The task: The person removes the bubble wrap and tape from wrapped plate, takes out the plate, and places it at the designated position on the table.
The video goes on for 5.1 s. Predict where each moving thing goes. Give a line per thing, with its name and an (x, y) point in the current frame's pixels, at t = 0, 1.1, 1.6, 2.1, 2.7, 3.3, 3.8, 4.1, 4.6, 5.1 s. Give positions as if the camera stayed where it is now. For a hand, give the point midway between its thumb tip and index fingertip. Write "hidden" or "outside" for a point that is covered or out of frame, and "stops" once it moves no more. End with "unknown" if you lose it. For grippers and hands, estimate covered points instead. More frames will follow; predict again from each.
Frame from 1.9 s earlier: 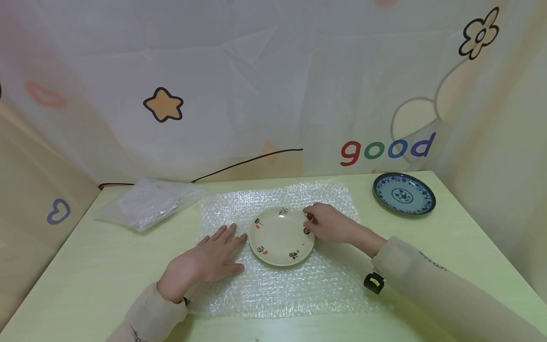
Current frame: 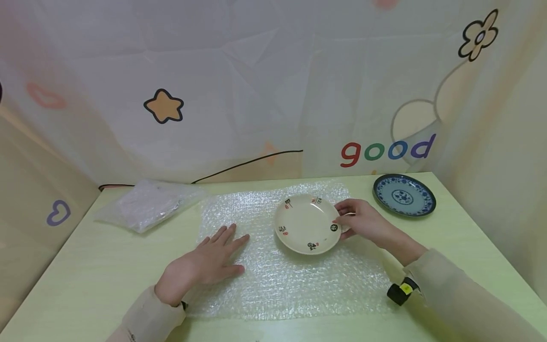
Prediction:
cream plate with small floral motifs: (308, 224) (343, 209) (361, 199) (376, 195) (394, 194) (403, 193) stops
right hand: (331, 212) (367, 203) (383, 199) (398, 198) (409, 201) (421, 199) (427, 200) (427, 201) (423, 202) (421, 203)

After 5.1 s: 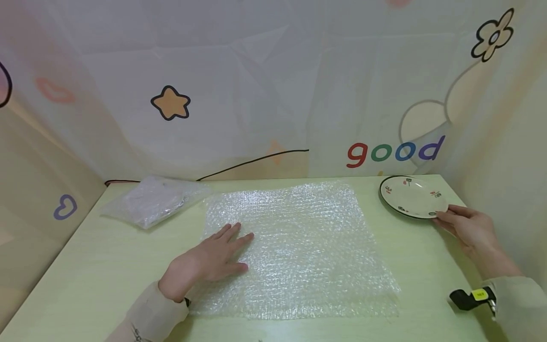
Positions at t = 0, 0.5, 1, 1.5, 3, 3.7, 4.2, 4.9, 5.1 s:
right hand: (428, 205) (430, 208) (430, 205) (406, 208) (348, 229) (337, 249) unknown

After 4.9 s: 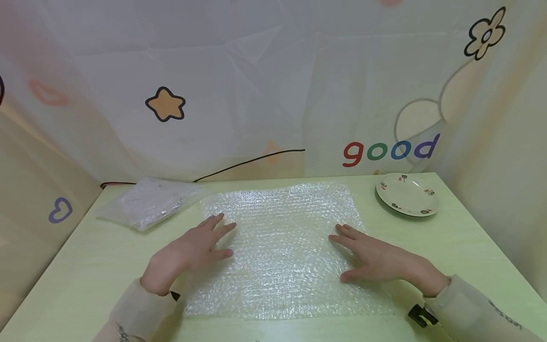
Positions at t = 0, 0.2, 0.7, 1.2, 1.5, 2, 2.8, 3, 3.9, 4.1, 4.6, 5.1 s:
bubble-wrapped plate: (151, 202) (151, 202) (151, 202) (151, 202) (151, 202) (151, 201) (149, 206) (148, 209) (149, 220) (150, 222) (154, 229) (157, 235)
left hand: (239, 233) (233, 230) (216, 220) (199, 212) (190, 212) (177, 210) (176, 218) (176, 219) (183, 222) (185, 223) (190, 225) (196, 224)

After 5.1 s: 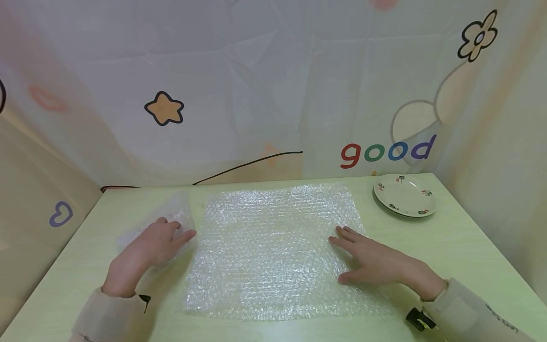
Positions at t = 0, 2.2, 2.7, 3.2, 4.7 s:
bubble-wrapped plate: (157, 237) hidden (159, 244) (157, 241) (184, 225)

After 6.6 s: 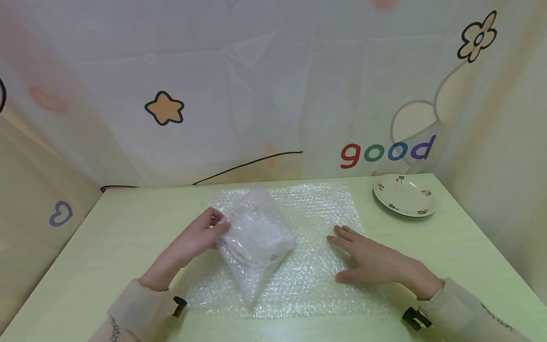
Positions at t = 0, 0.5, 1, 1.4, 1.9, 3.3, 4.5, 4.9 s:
bubble-wrapped plate: (255, 237) (257, 239) (263, 239) (271, 238) (279, 238) stops
left hand: (234, 219) (234, 223) (239, 236) (246, 235) (256, 233) (270, 232) (274, 236) (274, 236)

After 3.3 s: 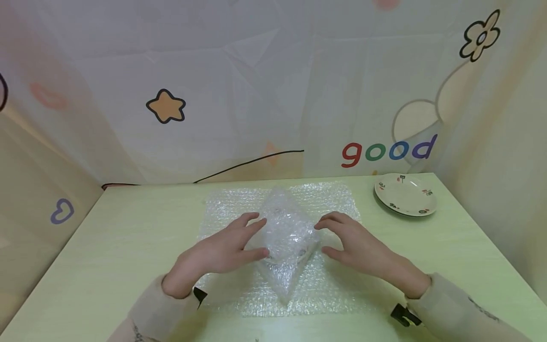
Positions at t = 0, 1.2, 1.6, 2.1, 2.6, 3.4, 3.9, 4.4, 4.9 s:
right hand: (319, 235) (306, 242) (306, 244) (307, 241) (312, 247) (315, 244) (320, 246) (322, 245) (320, 238)

